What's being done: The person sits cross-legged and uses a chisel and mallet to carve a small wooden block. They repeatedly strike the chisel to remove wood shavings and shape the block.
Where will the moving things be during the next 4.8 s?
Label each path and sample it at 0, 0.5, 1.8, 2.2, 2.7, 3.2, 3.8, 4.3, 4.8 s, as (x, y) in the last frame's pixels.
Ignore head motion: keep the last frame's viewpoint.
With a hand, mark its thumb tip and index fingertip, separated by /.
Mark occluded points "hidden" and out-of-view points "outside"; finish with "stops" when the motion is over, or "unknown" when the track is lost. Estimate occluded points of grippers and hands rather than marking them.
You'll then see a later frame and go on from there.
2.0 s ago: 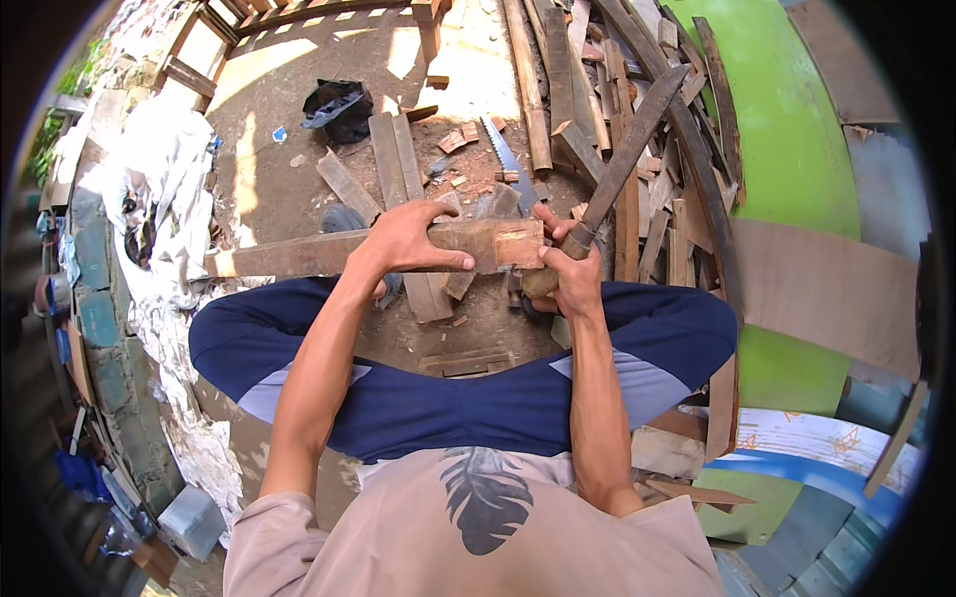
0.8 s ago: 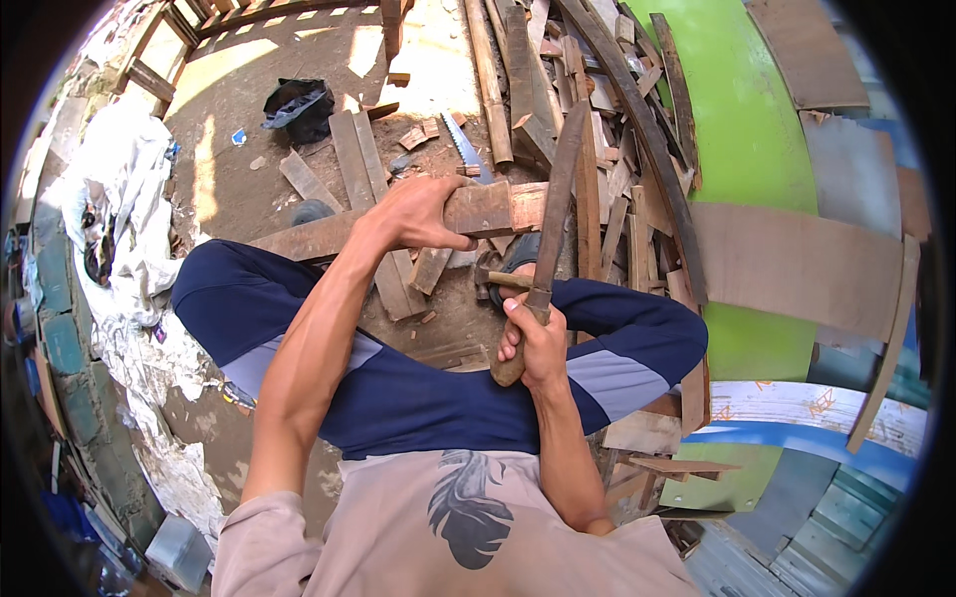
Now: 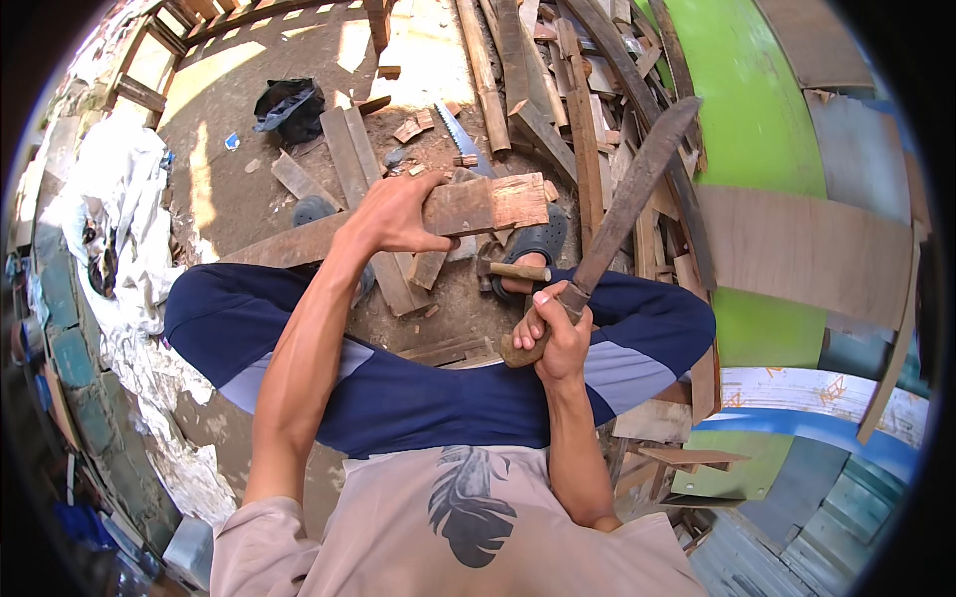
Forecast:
wooden plank with notched end: (445, 210) (442, 216) (435, 221) (437, 219) (434, 222) stops
machete with wooden handle: (615, 227) (528, 239) (556, 230) (568, 238) (586, 229) (539, 239) (543, 237) (501, 242) (540, 239)
left hand: (443, 242)/(438, 183) (439, 248)/(434, 192) (434, 250)/(432, 195) (434, 250)/(431, 197) stops
right hand: (529, 294)/(533, 305) (502, 307)/(507, 317) (502, 313)/(506, 322) (511, 315)/(518, 325) (517, 310)/(523, 319) (516, 311)/(522, 320) (515, 314)/(519, 321) (499, 327)/(505, 333) (495, 318)/(502, 325)

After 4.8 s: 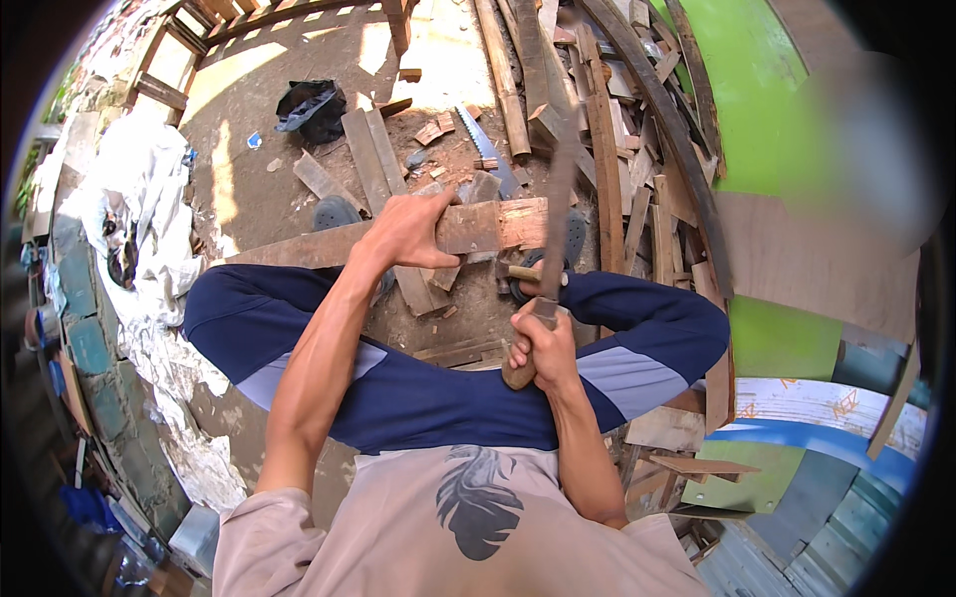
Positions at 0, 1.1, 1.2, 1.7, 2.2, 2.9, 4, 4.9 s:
machete with wooden handle: (554, 243) (517, 259) (578, 238) (557, 249) (524, 256) (591, 245) (583, 236) (521, 253)
right hand: (509, 320)/(516, 328) (512, 332)/(518, 339) (522, 318)/(527, 326) (518, 322)/(524, 331) (504, 335)/(511, 341) (536, 317)/(541, 323) (529, 316)/(534, 323) (511, 325)/(518, 334)

